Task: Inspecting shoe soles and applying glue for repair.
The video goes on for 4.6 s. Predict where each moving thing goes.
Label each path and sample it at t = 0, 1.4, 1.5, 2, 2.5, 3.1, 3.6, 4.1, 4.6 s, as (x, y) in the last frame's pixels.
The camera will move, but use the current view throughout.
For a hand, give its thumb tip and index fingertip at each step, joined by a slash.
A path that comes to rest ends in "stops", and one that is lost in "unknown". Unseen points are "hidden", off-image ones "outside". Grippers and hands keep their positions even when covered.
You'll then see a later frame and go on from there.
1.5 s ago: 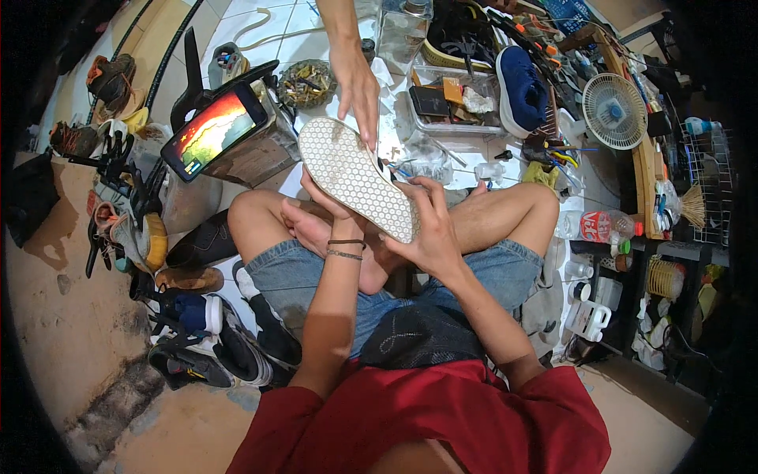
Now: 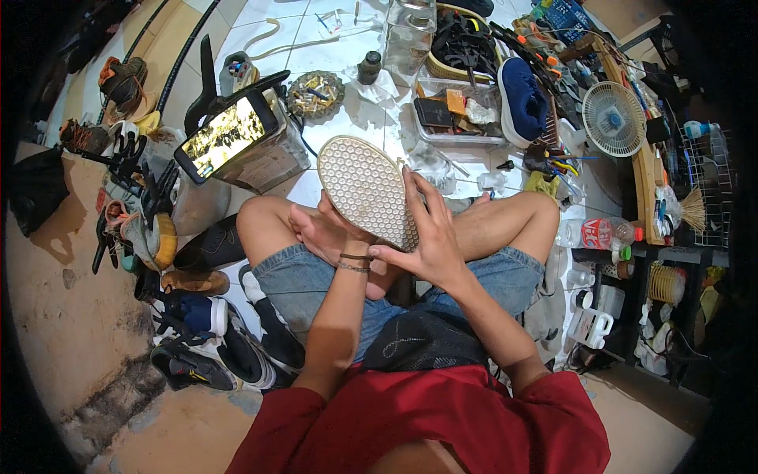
black sneaker with white stripes and honeycomb sole: (368, 192) (390, 209) (390, 210) (374, 193) (387, 188) (422, 193) (439, 198) (431, 237) (440, 230)
left hand: (312, 194)/(344, 159) (336, 174)/(369, 154) (335, 173)/(369, 152) (322, 163)/(362, 141) (332, 162)/(355, 147) (392, 187)/(377, 163) (390, 218)/(385, 175) (379, 227)/(379, 168) (384, 251)/(376, 157)
right hand: (375, 251)/(408, 172) (367, 149)/(372, 127) (370, 151)/(374, 125) (417, 216)/(416, 197) (401, 232)/(416, 185) (439, 257)/(444, 203) (449, 275)/(470, 210) (464, 300)/(475, 232) (469, 298)/(486, 230)

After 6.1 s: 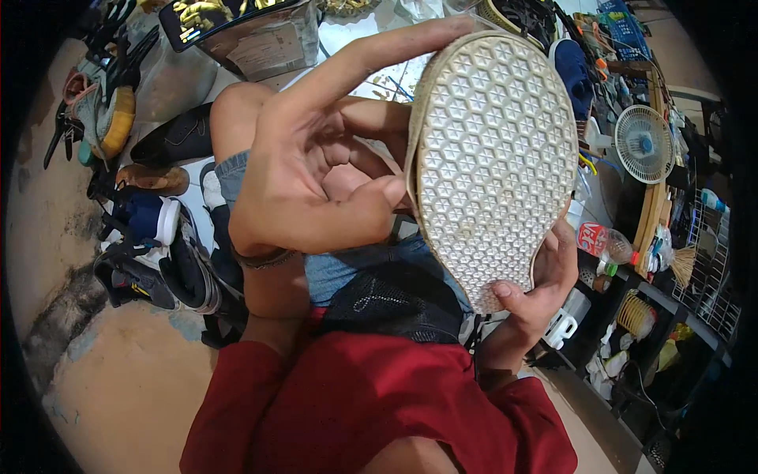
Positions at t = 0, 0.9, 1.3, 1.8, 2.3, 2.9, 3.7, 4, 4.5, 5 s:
black sneaker with white stripes and honeycomb sole: (493, 166) (482, 170) (484, 166) (486, 174) (488, 166) (502, 172) (496, 190) (494, 198) (490, 188) (463, 187)
left hand: (386, 190)/(436, 38) (413, 172)/(435, 45) (391, 148)/(423, 42) (413, 58)/(454, 29) (424, 81)/(457, 26) (459, 129)/(448, 35) (468, 152)/(480, 9) (442, 232)/(466, 32) (432, 170)/(464, 24) (470, 87)/(468, 24)
right hand: (495, 283)/(536, 205) (484, 272)/(533, 203) (482, 268)/(541, 204) (473, 274)/(504, 197) (471, 261)/(505, 195) (481, 256)/(512, 195) (485, 283)/(515, 208) (484, 295)/(518, 217) (488, 280)/(512, 203) (500, 241)/(468, 179)

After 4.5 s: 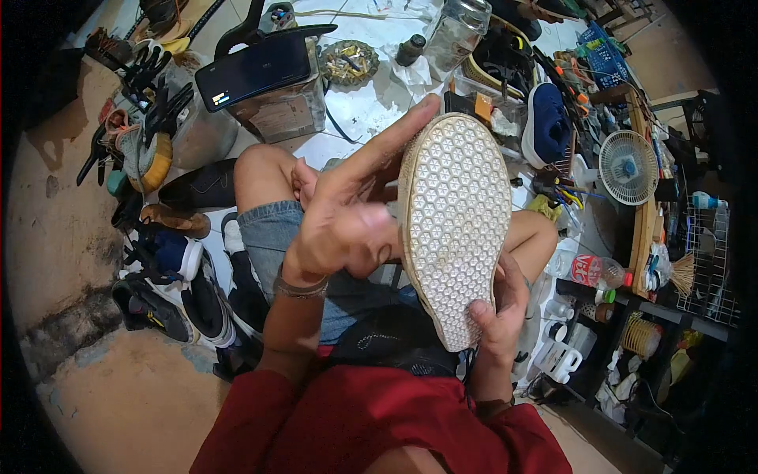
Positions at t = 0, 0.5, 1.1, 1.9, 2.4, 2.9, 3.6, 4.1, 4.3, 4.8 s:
black sneaker with white stripes and honeycomb sole: (455, 228) (438, 231) (430, 204) (442, 206) (437, 206) (434, 207) (437, 206) (464, 242) (455, 247) (424, 230)
left hand: (395, 214)/(421, 104) (425, 153)/(431, 99) (404, 147)/(411, 129) (419, 156)/(434, 151) (411, 158)/(415, 149) (408, 157)/(413, 147) (408, 159)/(412, 148) (477, 245)/(460, 188) (474, 230)/(441, 151) (448, 211)/(412, 121)
right hand: (467, 307)/(487, 242) (475, 273)/(452, 227) (442, 228)/(458, 201) (447, 226)/(456, 210) (449, 226)/(458, 206) (448, 227)/(455, 207) (451, 229)/(458, 207) (475, 257)/(436, 227) (463, 275)/(425, 241) (460, 261)/(427, 220)

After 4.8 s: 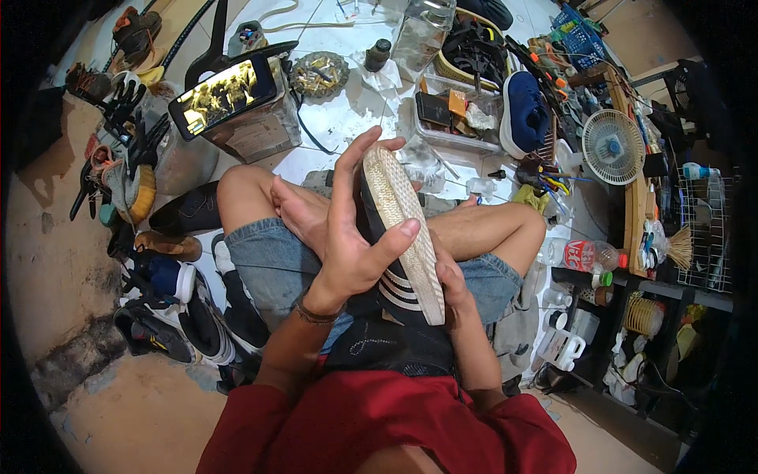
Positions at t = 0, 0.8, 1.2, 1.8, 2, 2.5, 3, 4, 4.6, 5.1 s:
black sneaker with white stripes and honeycomb sole: (399, 237) (399, 232) (413, 204) (497, 65) (480, 44) (467, 48) (466, 56) hidden hidden hidden
blue sneaker with white sole: (525, 114) (525, 114) (525, 114) (525, 114) (525, 114) (525, 114) (525, 114) (522, 113) (533, 116) (427, 179)
left hand: (415, 219)/(374, 132) (386, 189)/(374, 140) (382, 143)/(383, 114) (370, 156)/(362, 138) (368, 161)/(364, 143) (366, 162)/(366, 147) (369, 158)/(368, 145) (658, 374)/(685, 352) (367, 236)/(456, 221) (381, 202)/(360, 139)
right hand: (441, 264)/(407, 226) (431, 245)/(409, 224) (462, 236)/(429, 227) (507, 73)/(515, 72) (481, 46)/(500, 46) (463, 51)/(482, 49) (464, 68)/(492, 58) (511, 131)/(531, 131) (537, 149)/(545, 156) (435, 300)/(474, 276)

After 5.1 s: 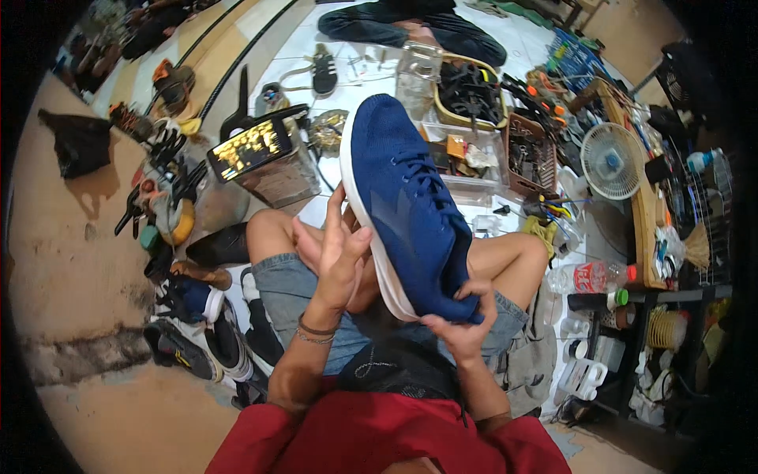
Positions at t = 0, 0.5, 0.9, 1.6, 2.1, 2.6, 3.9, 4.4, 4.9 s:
blue sneaker with white sole: (409, 211) (341, 268) (346, 335) (352, 324) (358, 323) (357, 325) (348, 315) stops
thin blue applicator tool: (395, 208) (395, 208) (395, 208) (395, 208) (395, 214) (409, 207) (364, 223) (370, 216) (372, 226)
left hand: (361, 226)/(350, 181) (320, 265)/(309, 219) (338, 330)/(332, 283) (362, 288)/(364, 266) (364, 284)/(370, 269) (373, 289)/(374, 272) (354, 224)/(357, 212) (364, 222)/(364, 206) (371, 226)/(367, 216)
right hand: (422, 316)/(460, 295) (422, 369)/(433, 282) (380, 266)/(367, 243) (402, 248)/(393, 248) (412, 229)/(415, 222) (421, 221)/(422, 217) (377, 232)/(377, 234) (382, 224)/(382, 228) (389, 233)/(388, 234)

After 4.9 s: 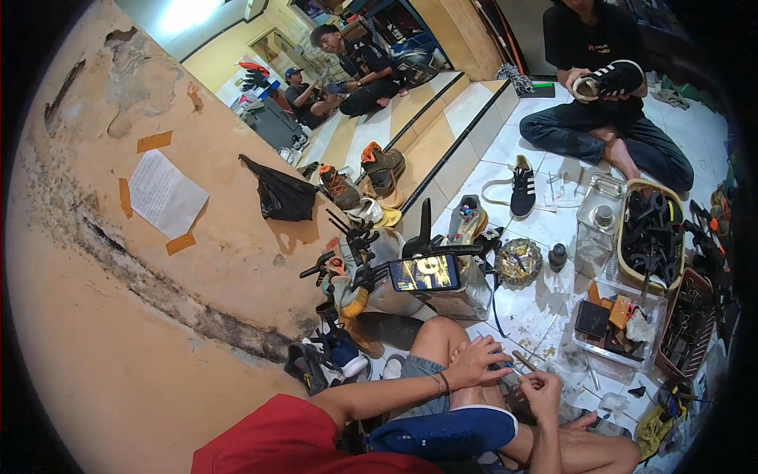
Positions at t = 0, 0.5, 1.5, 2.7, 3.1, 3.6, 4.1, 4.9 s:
left hand: (507, 371)/(509, 359) (507, 372)/(507, 360) (507, 370)/(506, 358) (507, 369)/(493, 357) stops

